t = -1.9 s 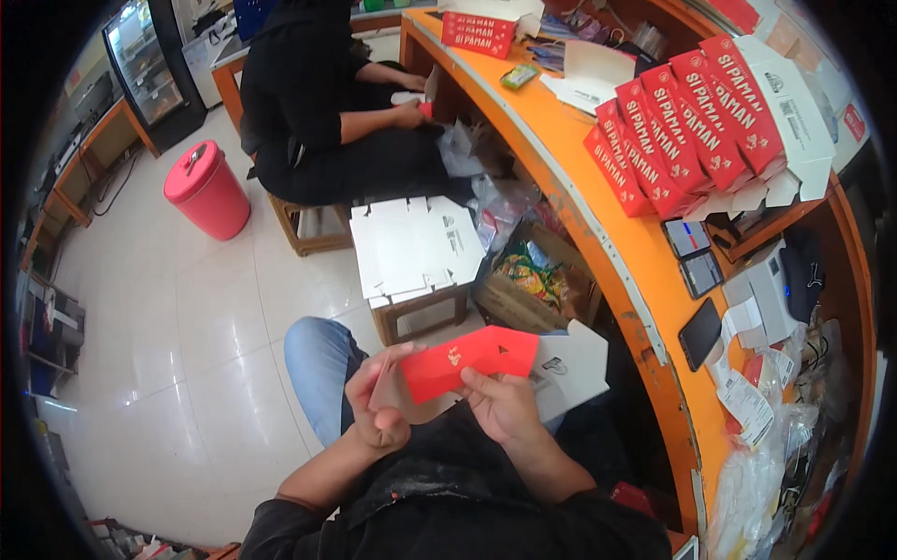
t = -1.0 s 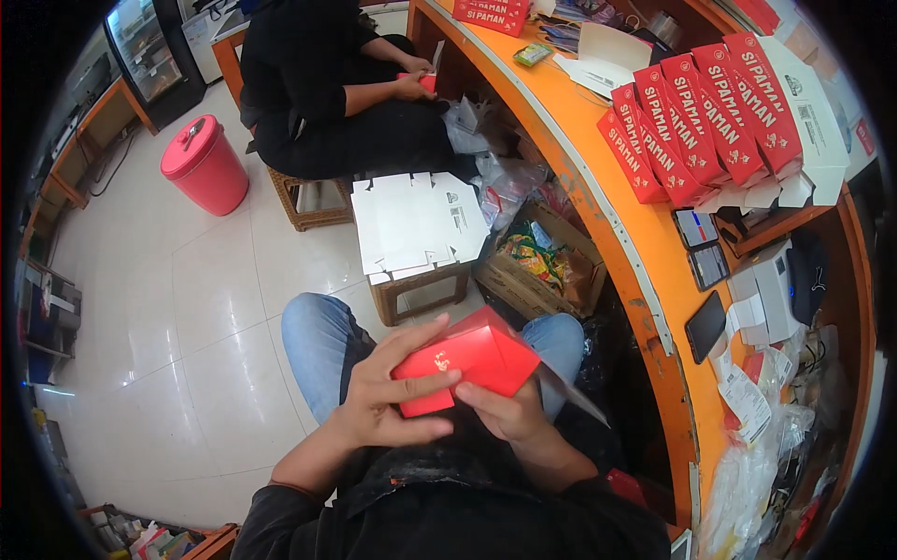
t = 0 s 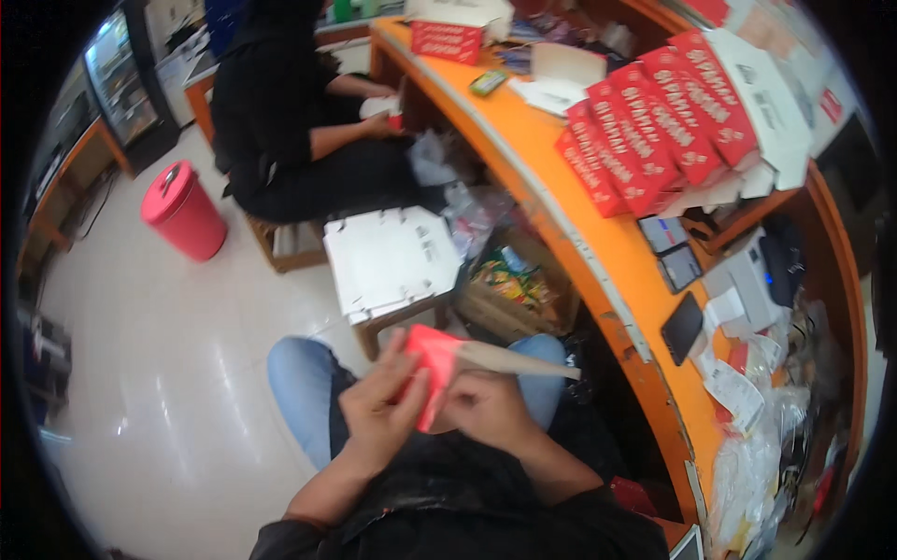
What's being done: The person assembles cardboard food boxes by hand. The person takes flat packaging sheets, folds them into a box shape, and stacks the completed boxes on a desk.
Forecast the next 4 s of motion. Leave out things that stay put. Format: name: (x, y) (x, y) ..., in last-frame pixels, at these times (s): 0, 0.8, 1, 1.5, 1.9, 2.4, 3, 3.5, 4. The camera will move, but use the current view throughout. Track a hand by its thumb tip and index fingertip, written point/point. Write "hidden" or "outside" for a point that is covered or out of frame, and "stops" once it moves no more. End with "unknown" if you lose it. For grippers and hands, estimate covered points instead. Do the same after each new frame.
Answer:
red and white cardboard food box: (451, 372) (735, 74) (742, 75) (749, 88) stops
red and white cardboard food box: (391, 260) (391, 260) (391, 260) (391, 260) (395, 250) (394, 284) (459, 371) (458, 375) (429, 333)
left hand: (421, 375)/(412, 353) (329, 335)/(343, 326) (351, 320)/(359, 316) (396, 313)/(390, 284) (398, 280)/(394, 281) (392, 341)/(398, 330) (417, 414)/(416, 388) (404, 427)/(405, 393) (383, 396)/(390, 371)
right hand: (441, 393)/(456, 391) (761, 106)/(765, 89) (762, 97)/(775, 89) (816, 167)/(825, 157) (804, 299)/(815, 275) (436, 400)/(444, 361) (442, 455)/(441, 407) (434, 457)/(428, 422) (421, 459)/(415, 401)

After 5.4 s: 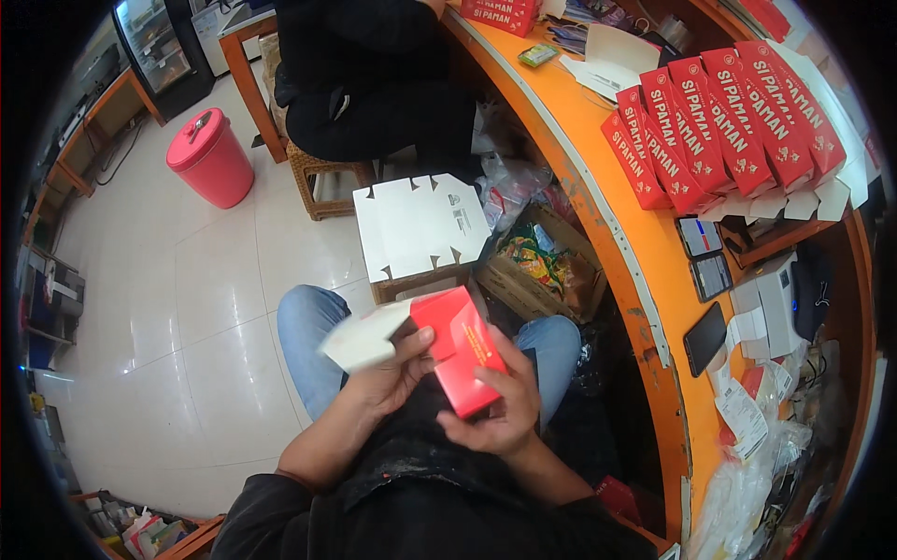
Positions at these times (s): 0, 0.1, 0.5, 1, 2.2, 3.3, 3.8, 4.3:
red and white cardboard food box: (435, 343) (424, 347) (457, 314) (399, 277) (495, 377) (435, 343) (559, 55) (572, 72)
left hand: (429, 329)/(433, 302) (424, 333)/(428, 307) (435, 334)/(409, 292) (355, 310)/(352, 289) (431, 383)/(442, 347) (382, 329)/(378, 323) (346, 337)/(361, 329) (400, 327)/(392, 303)
right hand: (442, 407)/(475, 363) (434, 422)/(462, 355) (460, 379)/(521, 312) (450, 371)/(459, 327) (434, 381)/(451, 335) (426, 382)/(436, 362) (522, 125)/(523, 117) (478, 232)/(484, 207)

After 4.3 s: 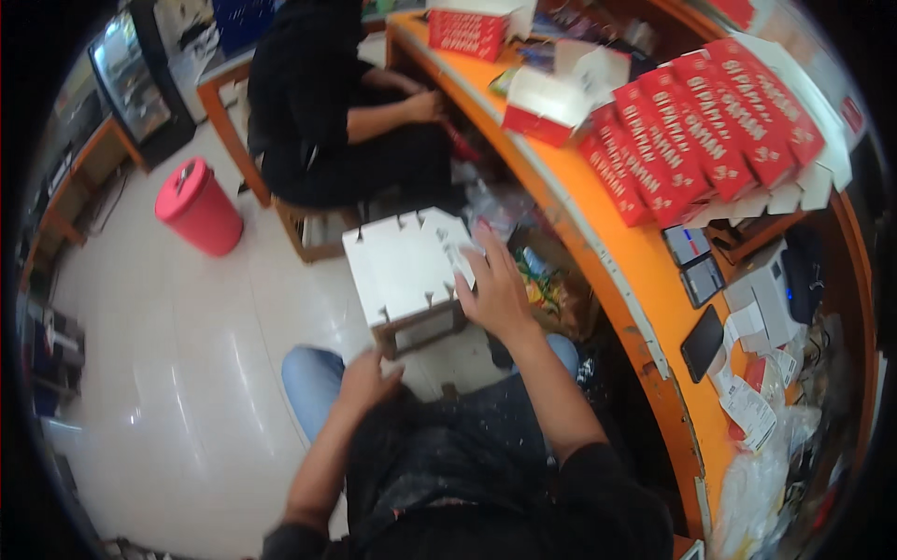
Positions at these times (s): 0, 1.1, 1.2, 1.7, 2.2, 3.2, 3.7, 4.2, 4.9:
red and white cardboard food box: (406, 263) (424, 226) (403, 215) (421, 380) (420, 408) (401, 406) (395, 360) (411, 363) (425, 310)
left hand: (404, 368)/(394, 346) (389, 261)/(381, 266) (376, 264)/(369, 268) (421, 382)/(435, 368) (474, 408)/(468, 389) (452, 394)/(459, 373) (403, 358)/(407, 339) (427, 371)/(426, 343) (379, 349)/(360, 332)
right hand: (470, 272)/(474, 247) (576, 426)/(582, 410) (557, 421)/(564, 403) (471, 428)/(456, 405) (519, 428)/(507, 363) (463, 412)/(460, 378) (477, 411)/(477, 387) (445, 412)/(468, 384) (478, 368)/(498, 336)

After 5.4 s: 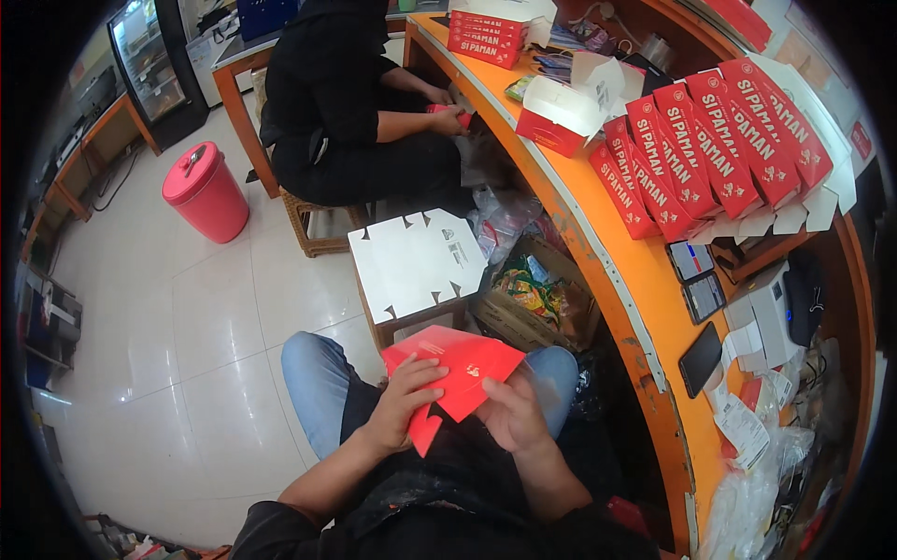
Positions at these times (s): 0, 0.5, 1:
red and white cardboard food box: (455, 375) (490, 383) (480, 396)
left hand: (434, 408)/(445, 384) (437, 445)/(448, 401) (454, 438)/(450, 400)
right hand: (499, 380)/(476, 351) (479, 392)/(482, 365) (464, 416)/(472, 381)

